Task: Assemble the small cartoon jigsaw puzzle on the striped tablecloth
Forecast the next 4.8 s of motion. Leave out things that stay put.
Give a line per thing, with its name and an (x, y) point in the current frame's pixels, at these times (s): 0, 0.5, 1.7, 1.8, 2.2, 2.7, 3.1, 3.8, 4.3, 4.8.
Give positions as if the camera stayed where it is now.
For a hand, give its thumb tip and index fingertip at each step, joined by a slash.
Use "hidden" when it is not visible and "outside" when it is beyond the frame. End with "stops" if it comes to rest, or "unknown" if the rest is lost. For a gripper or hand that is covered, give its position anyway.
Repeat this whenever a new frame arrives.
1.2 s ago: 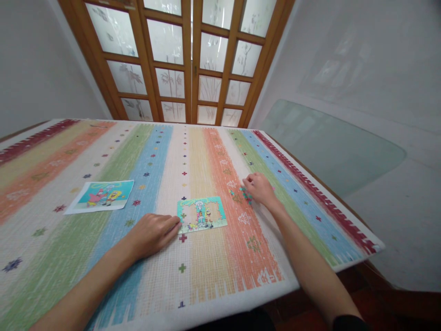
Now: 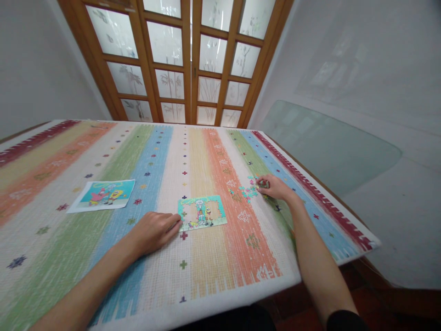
yellow and brown puzzle piece: (262, 184) (262, 185) (209, 215) stops
right hand: (259, 190)/(256, 187) (259, 190)/(260, 188) (210, 214)/(207, 216) (210, 214)/(208, 216) (208, 215)/(210, 216) (206, 217)/(212, 218) (228, 191)/(226, 190) (231, 193)/(231, 191) stops

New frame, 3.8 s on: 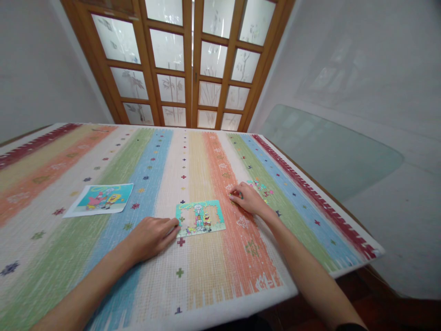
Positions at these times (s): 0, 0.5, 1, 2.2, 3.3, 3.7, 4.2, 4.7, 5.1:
turquoise and yellow puzzle piece: (232, 196) (232, 195) (231, 195) (224, 201) (208, 218) stops
right hand: (230, 197)/(230, 195) (231, 199)/(230, 197) (233, 197)/(229, 196) (221, 202)/(223, 200) (213, 220)/(209, 220) (213, 221)/(210, 222) (210, 221)/(210, 223) (237, 195)/(235, 197) (253, 194)/(250, 192)

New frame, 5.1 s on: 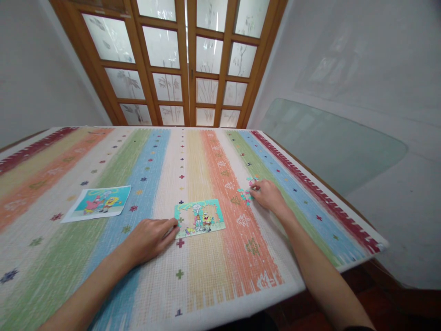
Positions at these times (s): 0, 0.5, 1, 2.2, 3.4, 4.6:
turquoise patterned puzzle piece: (254, 187) (254, 188) (220, 213) (215, 218) stops
right hand: (253, 191)/(250, 190) (252, 188)/(253, 188) (219, 214)/(222, 213) (218, 217)/(217, 219) (219, 216)/(217, 218) (261, 198)/(260, 196)

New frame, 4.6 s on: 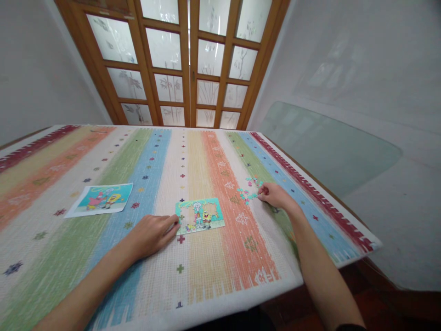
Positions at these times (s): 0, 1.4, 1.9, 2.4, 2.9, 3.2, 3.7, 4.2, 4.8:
yellow and aqua puzzle piece: (260, 193) (208, 210) stops
turquoise puzzle piece: hidden hidden hidden (263, 184) (263, 184) (263, 185) (264, 189) (231, 196) (215, 210)
left hand: (178, 228)/(176, 230) (179, 226)/(176, 229) (179, 226)/(176, 230) (179, 227)/(176, 232) (180, 226)/(183, 213) (180, 231)/(183, 207) (180, 233)/(183, 211) stops
right hand: (260, 198)/(259, 196) (211, 212)/(208, 213) (223, 198)/(216, 200) (266, 179)/(258, 174) (272, 183)/(266, 181) (266, 185)/(261, 182) (266, 188)/(265, 186) (232, 199)/(229, 196) (216, 215)/(212, 213)

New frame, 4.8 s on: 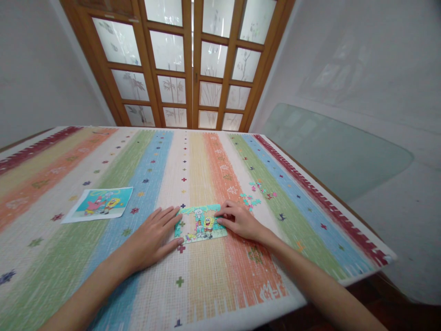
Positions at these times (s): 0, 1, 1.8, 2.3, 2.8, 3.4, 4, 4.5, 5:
turquoise and pink puzzle piece: (243, 196) (243, 196) (243, 196) (243, 196) (243, 196) (243, 196) (244, 193) (243, 195) (213, 209)
right hand: (218, 221)/(214, 219) (218, 220)/(215, 219) (216, 225)/(212, 224) (218, 223)/(217, 224) (225, 214)/(221, 212) (247, 194)/(244, 193) (244, 194)/(242, 190) (241, 195)/(244, 195) (213, 210)/(213, 209)

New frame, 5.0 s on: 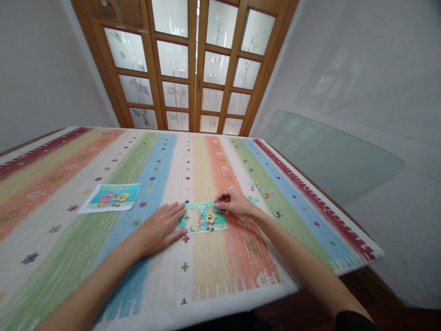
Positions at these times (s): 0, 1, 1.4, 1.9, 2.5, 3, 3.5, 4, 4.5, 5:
turquoise puzzle piece: hidden hidden hidden hidden (253, 200) (252, 200) (243, 199) (211, 211) stops
right hand: (215, 207)/(215, 206) (213, 209)/(213, 210) (213, 211)/(213, 212) (228, 200)/(224, 201) (261, 203)/(257, 203) (256, 203)/(252, 202) (243, 200)/(246, 200) (211, 213)/(211, 213) stops

